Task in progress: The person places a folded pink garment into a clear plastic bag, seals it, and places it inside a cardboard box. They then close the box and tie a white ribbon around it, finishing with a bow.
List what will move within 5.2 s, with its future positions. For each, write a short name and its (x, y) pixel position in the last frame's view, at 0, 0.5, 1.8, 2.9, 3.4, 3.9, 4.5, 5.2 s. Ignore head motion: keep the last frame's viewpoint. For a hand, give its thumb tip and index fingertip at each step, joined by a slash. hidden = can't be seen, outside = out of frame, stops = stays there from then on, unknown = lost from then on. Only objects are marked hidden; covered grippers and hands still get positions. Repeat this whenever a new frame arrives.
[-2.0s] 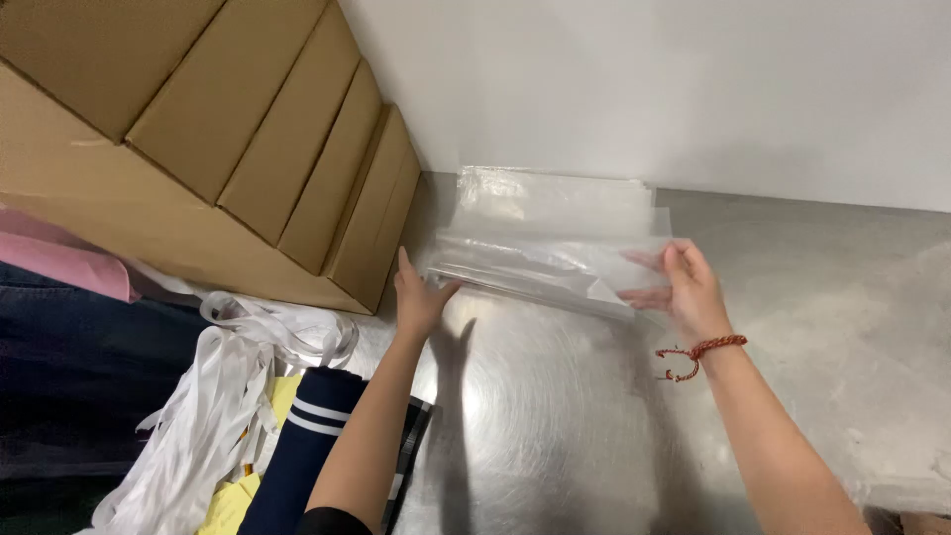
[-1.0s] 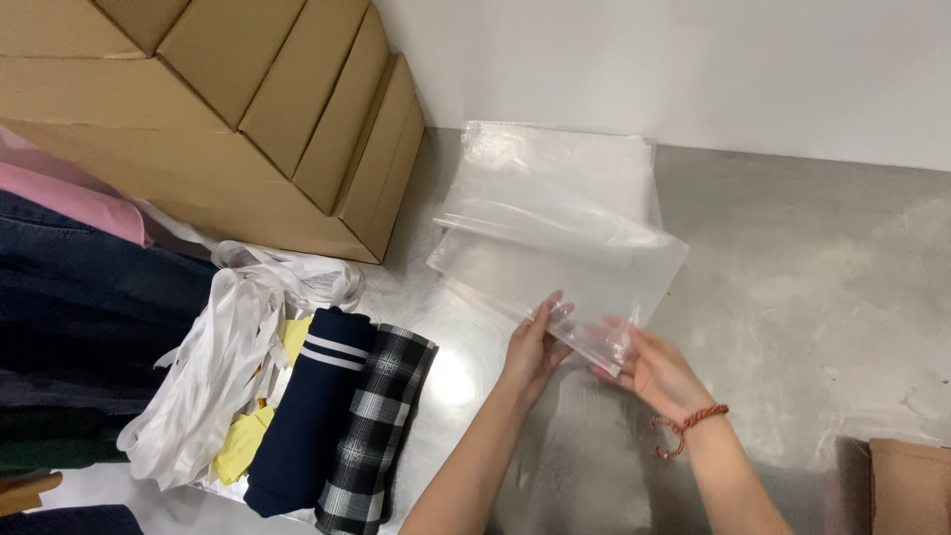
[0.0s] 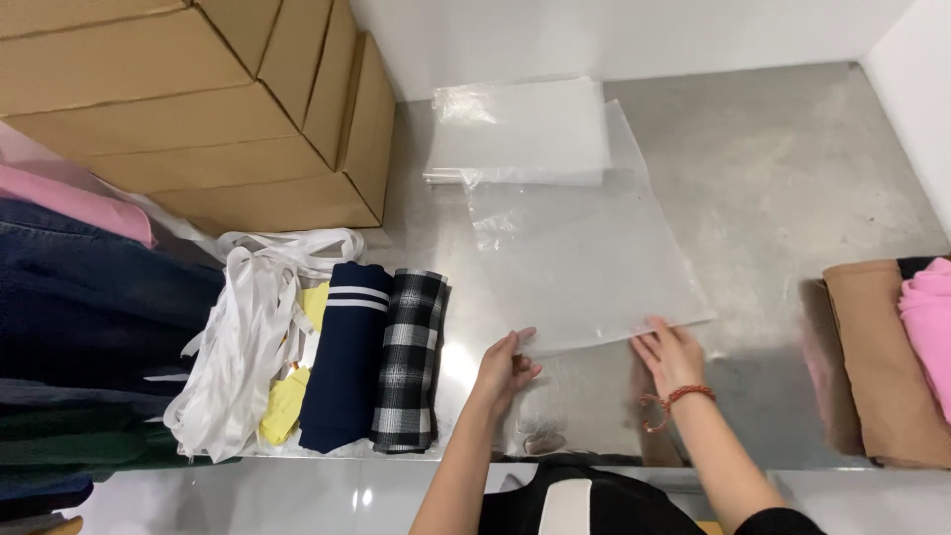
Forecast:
clear plastic bag: (580, 250) (586, 258) (557, 251) (566, 265) (573, 263) (589, 254) (608, 247) (590, 262)
rolled pink garment: (932, 330) (932, 330) (932, 330) (932, 330) (932, 330) (932, 330) (932, 330) outside
left hand: (515, 332)/(531, 331) (544, 358)/(550, 359) (481, 338)/(486, 351) (542, 367)/(543, 360) (555, 353)/(560, 328) (573, 336)/(575, 293) (584, 342)/(599, 300) (592, 351)/(594, 320)
right hand: (653, 319)/(661, 319) (542, 368)/(535, 375) (658, 309)/(652, 326) (647, 336)/(639, 350) (650, 308)/(644, 316) (619, 256)/(595, 238) (598, 218)/(568, 217) outside

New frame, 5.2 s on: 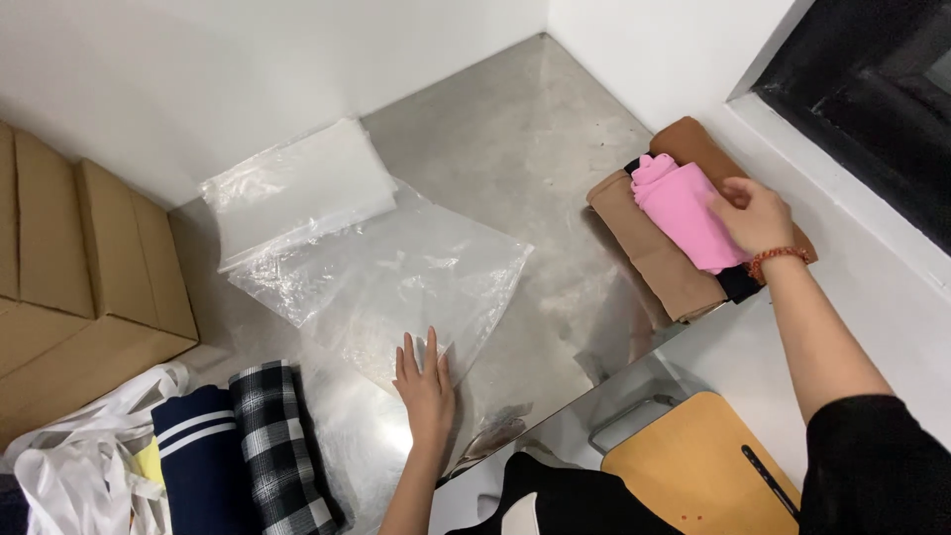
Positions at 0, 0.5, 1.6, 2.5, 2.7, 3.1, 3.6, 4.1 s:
clear plastic bag: (401, 282) (393, 284) (348, 290) (359, 269) (354, 265) (367, 264) (383, 288) (377, 300)
rolled pink garment: (687, 213) (674, 218) (428, 351) (281, 245) (272, 239) (299, 246) (317, 258) (317, 258)
left hand: (441, 358)/(432, 329) (443, 356)/(434, 331) (359, 342)/(346, 311) (369, 354)/(383, 320) (369, 351)/(379, 317) (404, 355)/(392, 320) (455, 399)/(428, 346) (458, 408)/(444, 373)
right hand: (704, 195)/(720, 184) (655, 228)/(699, 201) (438, 356)/(432, 311) (289, 234)/(291, 250) (275, 231)/(267, 248) (296, 244)/(325, 255) (457, 309)/(449, 313) (475, 258)/(478, 249)

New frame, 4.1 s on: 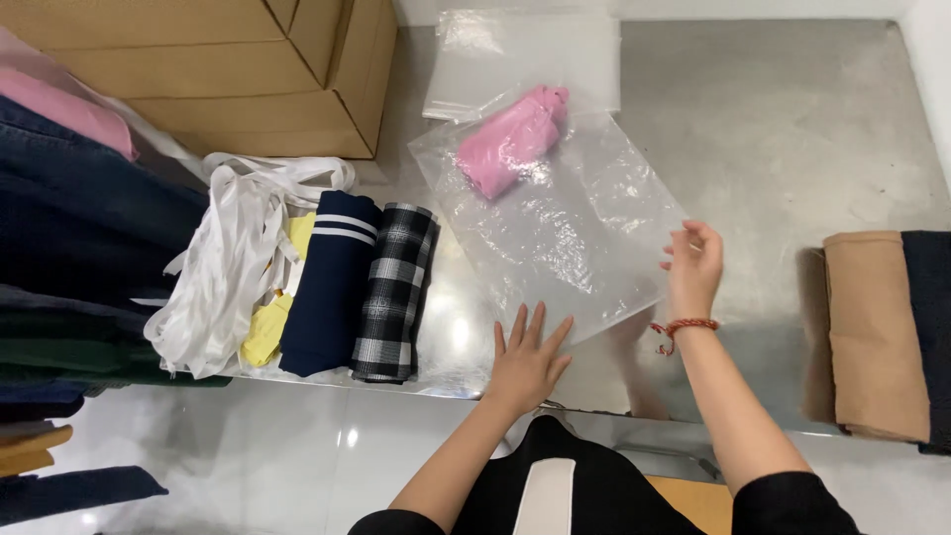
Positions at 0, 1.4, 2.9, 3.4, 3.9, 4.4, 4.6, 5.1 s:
clear plastic bag: (553, 215) (563, 216) (545, 176) (552, 188) (563, 234) (563, 235) (557, 217) (511, 82)
rolled pink garment: (510, 143) (510, 143) (510, 143) (510, 143) (510, 143) (510, 143) (514, 143) (493, 93)
left hand: (567, 357)/(571, 319) (619, 282)/(617, 250) (633, 219)/(620, 230) (495, 284)/(481, 289) (469, 257)/(457, 259) (469, 249)/(469, 257) (466, 238)/(469, 240) (373, 76)/(380, 85)
right hand: (676, 233)/(685, 226) (715, 263)/(714, 267) (690, 170)/(686, 172) (693, 177)/(691, 190) (653, 175)/(650, 173) (624, 162)/(627, 173) (625, 153)/(627, 166) (632, 24)/(637, 34)

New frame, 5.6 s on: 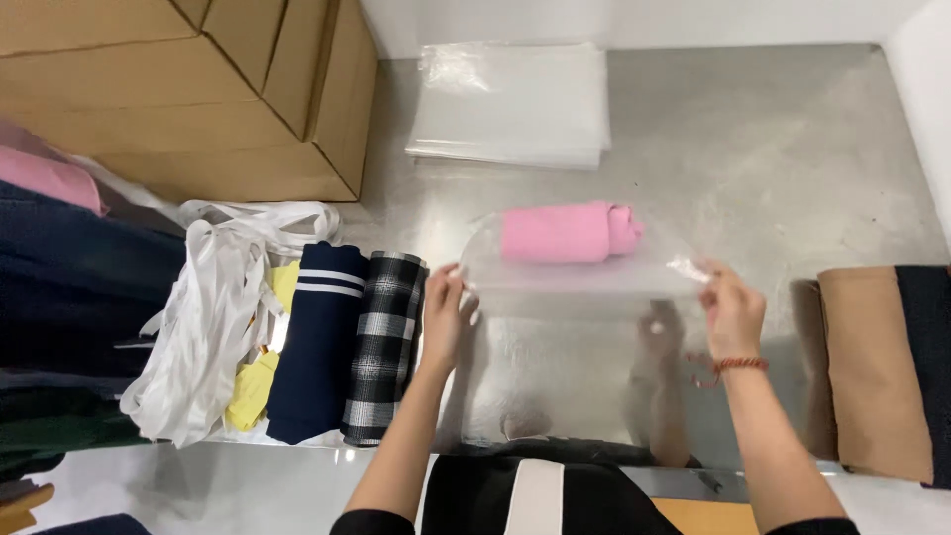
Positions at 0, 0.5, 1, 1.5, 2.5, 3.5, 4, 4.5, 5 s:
clear plastic bag: (580, 256) (579, 299) (577, 300) (573, 307) (573, 302) (577, 296) (579, 302) (576, 299) (572, 299)
rolled pink garment: (568, 233) (569, 262) (568, 262) (571, 276) stops
left hand: (452, 274)/(452, 263) (470, 336)/(463, 348) (472, 310)/(468, 317) (465, 319)/(465, 336) (490, 246)/(479, 259) (465, 264)/(461, 267) (562, 336)/(550, 285) (541, 332)/(506, 278) (542, 335)/(505, 277)
right hand: (712, 280)/(701, 267) (673, 352)/(675, 361) (661, 293)/(664, 302) (671, 314)/(671, 313) (661, 266)/(661, 277) (693, 275)/(693, 276) (567, 333)/(595, 288) (583, 334)/(645, 289) (580, 333)/(646, 291)

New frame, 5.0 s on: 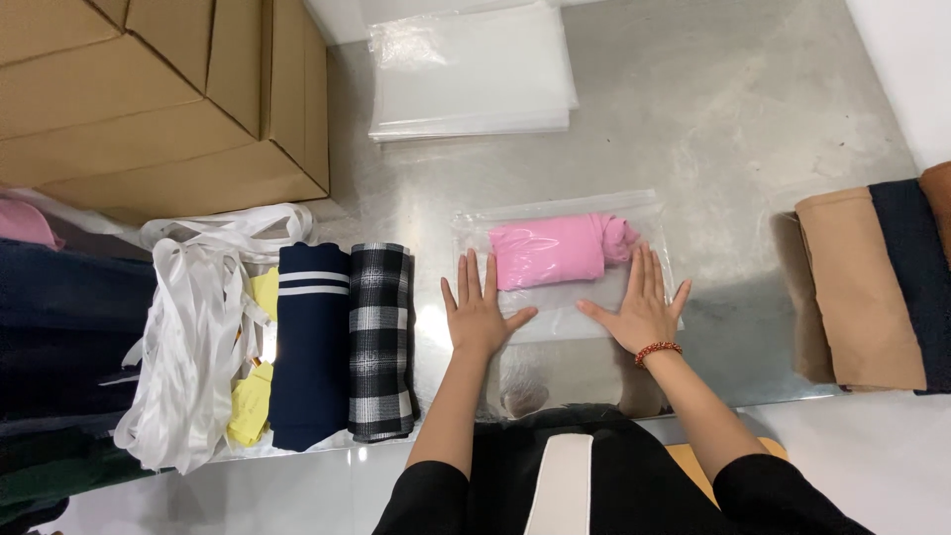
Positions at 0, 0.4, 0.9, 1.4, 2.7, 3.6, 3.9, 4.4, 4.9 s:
clear plastic bag: (565, 269) (563, 268) (564, 275) (566, 276) (581, 296) stops
cardboard mailer box: (59, 22) (59, 22) (59, 22) (59, 22) outside outside outside (672, 89) (623, 134)
left hand: (538, 310)/(492, 257) (541, 311)/(489, 259) (564, 303)/(535, 229) (534, 296)/(477, 248) outside (64, 270)/(69, 217) (432, 277)/(453, 245) (628, 242)/(619, 205) (586, 216)/(577, 214)
right hand: (576, 302)/(635, 250) (604, 283)/(640, 250) (557, 273)/(584, 223) (577, 297)/(620, 224) outside outside (692, 50)/outside (803, 218)/(886, 160) (729, 222)/(766, 178)

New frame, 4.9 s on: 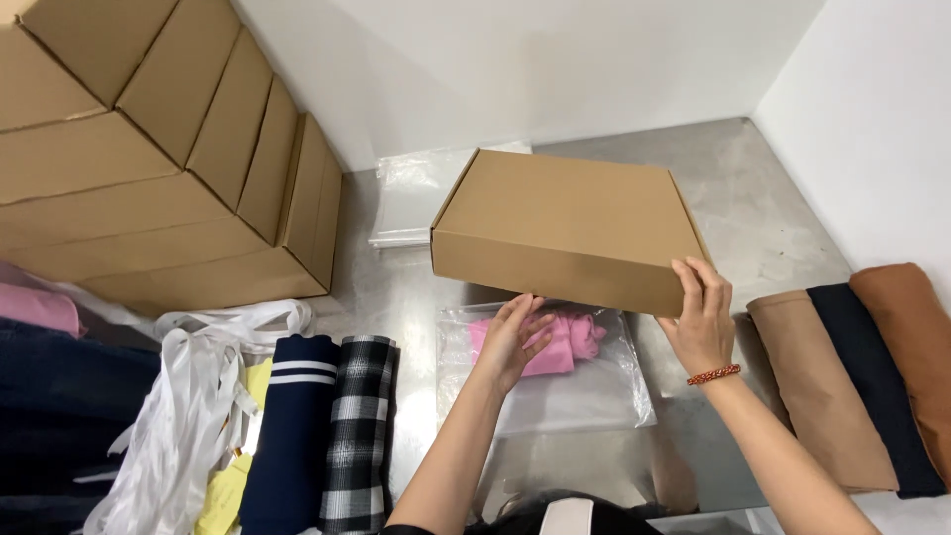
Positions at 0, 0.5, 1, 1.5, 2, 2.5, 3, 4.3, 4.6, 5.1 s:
clear plastic bag: (544, 372) (544, 372) (544, 372) (544, 372) (544, 372) (536, 372) (545, 423) (584, 311) (577, 240) (571, 262)
rolled pink garment: (538, 343) (538, 343) (538, 343) (538, 343) (538, 343) (538, 343) (538, 397) (574, 289) (570, 227) (567, 241)
cardboard mailer box: (568, 230) (570, 250) (577, 240) (585, 230) (577, 232) (572, 217) stops
left hand: (531, 295)/(530, 296) (529, 296)/(528, 307) (567, 133)/(540, 140) outside (479, 184)/(490, 177) (440, 405)/(417, 394) (450, 471)/(440, 446) (473, 282)/(465, 290) (495, 221)/(489, 220) (493, 242)/(477, 228)
right hand: (662, 303)/(677, 263) (644, 352)/(725, 280) (675, 304)/(678, 284) (696, 314)/(702, 324) (680, 329)/(687, 309) (622, 380)/(632, 390) (645, 449)/(653, 460) (683, 288)/(684, 283) (653, 231)/(651, 228) (675, 136)/(684, 113)

